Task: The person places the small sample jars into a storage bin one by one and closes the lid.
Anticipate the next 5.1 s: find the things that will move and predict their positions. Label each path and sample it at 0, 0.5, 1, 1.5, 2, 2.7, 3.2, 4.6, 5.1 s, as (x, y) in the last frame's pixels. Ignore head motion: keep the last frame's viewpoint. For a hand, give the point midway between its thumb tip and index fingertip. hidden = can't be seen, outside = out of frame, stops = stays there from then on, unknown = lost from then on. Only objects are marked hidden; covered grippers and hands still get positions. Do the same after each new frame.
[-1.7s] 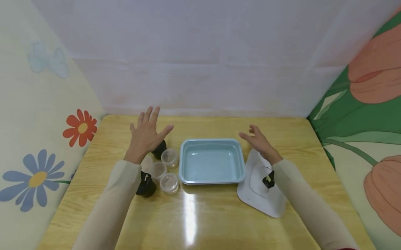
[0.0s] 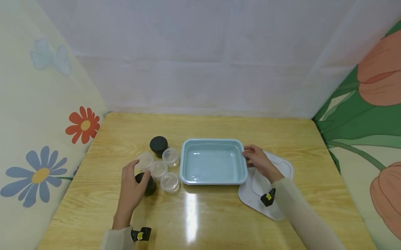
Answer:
small black jar: (148, 185) (148, 185) (144, 184) (143, 183) (143, 184) (139, 180) (140, 178) (166, 155) (181, 148)
left hand: (138, 166) (136, 176) (136, 179) (137, 181) (138, 182) (135, 179) (135, 176) (161, 155) (176, 148)

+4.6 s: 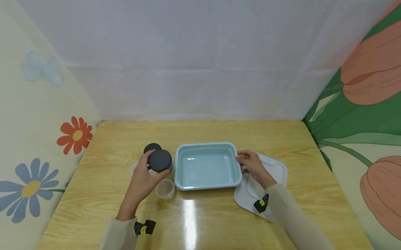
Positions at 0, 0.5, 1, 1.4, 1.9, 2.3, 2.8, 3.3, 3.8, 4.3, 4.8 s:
small black jar: (160, 161) (176, 153) (192, 148) (204, 149) (215, 150) (219, 152) (222, 153) stops
left hand: (155, 161) (170, 153) (187, 147) (199, 148) (209, 150) (213, 153) (217, 155) (217, 155) (215, 155) (208, 153) (197, 146)

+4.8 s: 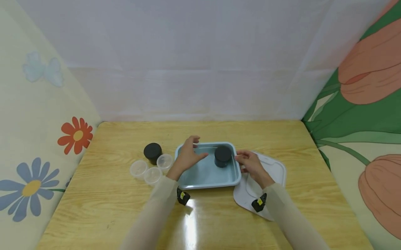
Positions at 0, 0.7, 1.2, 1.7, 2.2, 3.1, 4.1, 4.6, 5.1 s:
small clear plastic jar: (139, 169) (139, 169) (139, 169) (139, 169) (139, 169) (139, 168) (133, 166) (131, 161) (141, 156)
left hand: (197, 145) (169, 144) (148, 147) (127, 156) (123, 162) (129, 168) (125, 165) (125, 161) (134, 156)

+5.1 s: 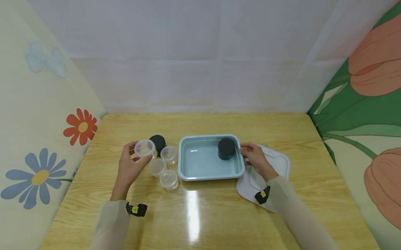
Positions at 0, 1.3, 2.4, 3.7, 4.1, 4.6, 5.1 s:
small clear plastic jar: (145, 149) (185, 146) (211, 155) (221, 164) (223, 165) (226, 164) (228, 165)
left hand: (138, 149) (179, 145) (204, 156) (214, 165) (216, 166) stops

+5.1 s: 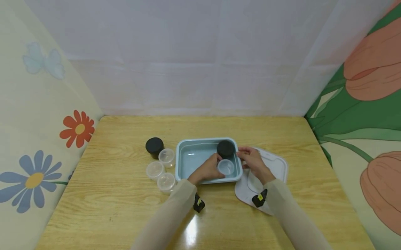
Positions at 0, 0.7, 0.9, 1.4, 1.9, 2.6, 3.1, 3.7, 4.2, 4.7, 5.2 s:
left hand: (217, 169) (214, 169) (210, 168) (202, 164) (195, 160) (180, 155) (163, 154) (148, 160) (142, 164) (144, 168) (147, 170)

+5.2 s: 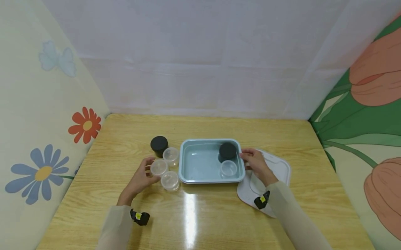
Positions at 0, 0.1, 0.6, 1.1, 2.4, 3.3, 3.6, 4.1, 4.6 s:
small clear plastic jar: (159, 168) (159, 168) (159, 168) (159, 168) (155, 160) (166, 151) (171, 148) (183, 144) (195, 145)
left hand: (151, 168) (151, 167) (152, 167) (152, 167) (149, 159) (160, 150) (165, 147) (176, 144) (188, 144)

